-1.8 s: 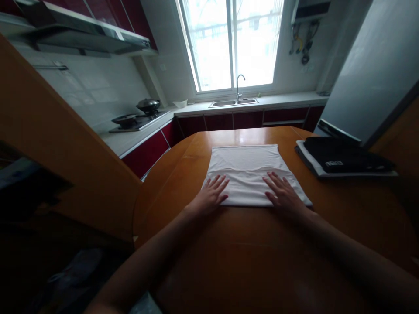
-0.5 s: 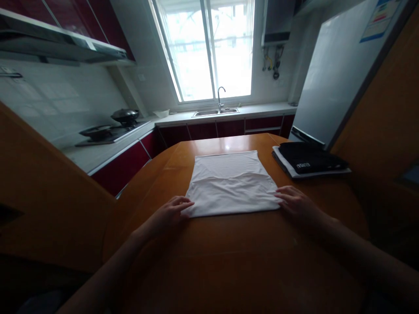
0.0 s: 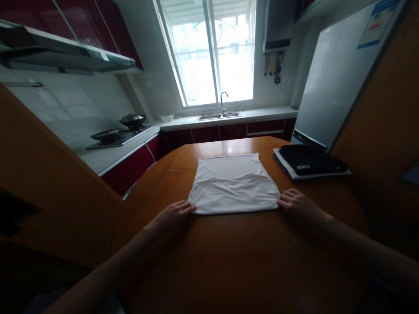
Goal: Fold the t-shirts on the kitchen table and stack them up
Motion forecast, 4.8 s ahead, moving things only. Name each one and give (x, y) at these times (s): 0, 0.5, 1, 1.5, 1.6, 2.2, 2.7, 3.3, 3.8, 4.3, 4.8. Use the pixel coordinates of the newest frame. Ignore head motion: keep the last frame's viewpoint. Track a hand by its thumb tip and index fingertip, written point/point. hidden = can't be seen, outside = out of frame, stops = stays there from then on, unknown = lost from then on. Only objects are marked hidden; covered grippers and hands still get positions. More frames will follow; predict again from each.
white t-shirt: (232, 184) (233, 187) (234, 224) (229, 221) (228, 214) (228, 197) (229, 197) (227, 198) (220, 173) (225, 197) (225, 194)
left hand: (188, 212)/(198, 211) (184, 215)/(192, 216) (159, 276)/(173, 272) (161, 236)/(166, 230) (166, 217)/(168, 212) (188, 185)/(189, 184) (190, 186)/(191, 185) (193, 188)/(189, 188) (174, 172)/(174, 169) (167, 179)/(168, 178) (192, 184)/(189, 185)
right hand: (284, 204)/(279, 206) (290, 207)/(286, 211) (323, 253)/(316, 252) (308, 213)/(302, 210) (298, 195)/(293, 192) (265, 173)/(264, 174) (263, 175)/(262, 176) (260, 177)/(262, 177) (269, 161)/(272, 159) (276, 158)/(277, 159) (256, 172)/(259, 172)

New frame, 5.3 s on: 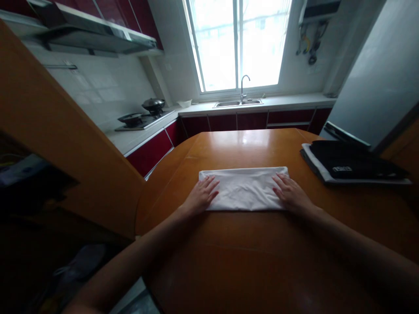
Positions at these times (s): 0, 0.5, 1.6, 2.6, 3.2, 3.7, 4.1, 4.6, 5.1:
left hand: (217, 190)/(219, 181) (222, 190)/(225, 181) (254, 187)/(252, 176) unknown
right hand: (274, 187)/(272, 178) (274, 186)/(270, 176) (261, 177)/(265, 168) (278, 169)/(283, 162) (255, 181)/(257, 171) (256, 182)/(257, 172) (256, 182)/(258, 172) (274, 169)/(277, 163) (285, 180)/(289, 182)

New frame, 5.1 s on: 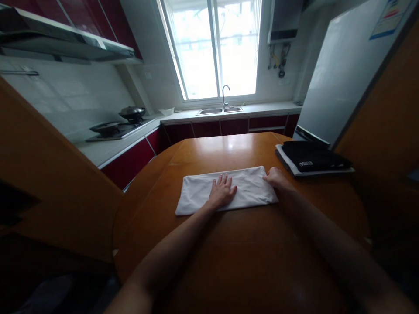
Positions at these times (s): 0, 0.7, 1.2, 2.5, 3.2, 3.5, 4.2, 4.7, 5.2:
white t-shirt: (226, 190) (225, 190) (217, 191) (217, 191) (217, 191) (217, 191) (205, 190) (202, 194) (201, 194)
right hand: (263, 179)/(266, 180) (254, 172)/(255, 169) (247, 169)/(243, 171) (238, 175)/(238, 176) (240, 174)/(234, 170) (254, 170)/(249, 167) (227, 203)/(220, 183) (228, 209)/(215, 198) unknown

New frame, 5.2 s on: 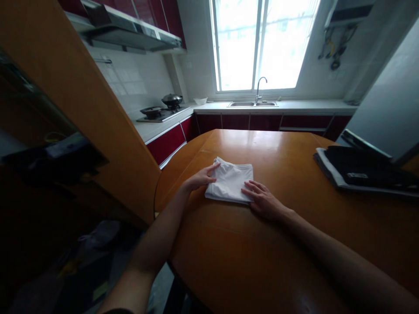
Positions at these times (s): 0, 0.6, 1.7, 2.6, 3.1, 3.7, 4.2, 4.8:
left hand: (220, 181)/(220, 164) (217, 178)/(216, 163) (209, 194)/(210, 195) (227, 171)/(226, 163) (234, 175)/(234, 166) (232, 176)/(233, 167) (214, 166)/(213, 161) (219, 175)/(213, 177)

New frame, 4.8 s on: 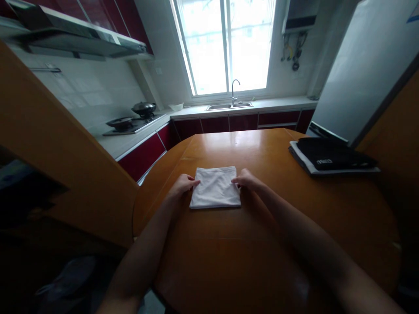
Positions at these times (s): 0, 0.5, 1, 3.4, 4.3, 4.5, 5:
white t-shirt: (215, 188) (219, 188) (265, 178) (330, 146) stops
left hand: (203, 183)/(197, 186) (208, 180)/(203, 179) (254, 165)/(249, 160) unknown
right hand: (233, 183)/(236, 184) (234, 179)/(235, 179) (277, 174)/(277, 174) (349, 147)/(347, 136) (328, 137)/(331, 134) (344, 128)/(346, 124) (291, 145)/(289, 136)

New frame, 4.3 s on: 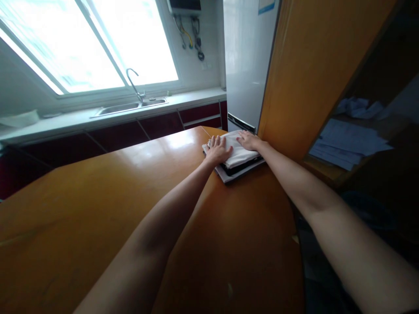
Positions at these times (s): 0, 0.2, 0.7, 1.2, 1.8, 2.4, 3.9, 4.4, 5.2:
white t-shirt: (234, 148) (234, 148) (234, 148) (234, 148) (234, 148) (234, 148) (128, 272) (136, 257) outside
left hand: (233, 147)/(226, 138) (228, 140)/(222, 132) (167, 188)/(164, 176) (137, 241)/(138, 221) (143, 241)/(144, 221) (142, 240)/(145, 221) (108, 234)/(119, 226) (97, 241)/(109, 233) outside
right hand: (235, 136)/(238, 131) (242, 126)/(244, 120) (186, 169)/(183, 153) (145, 230)/(147, 209) (145, 236)/(149, 216) (154, 224)/(153, 214) (110, 291)/(122, 289) (173, 210)/(175, 211) (170, 215)/(172, 218)

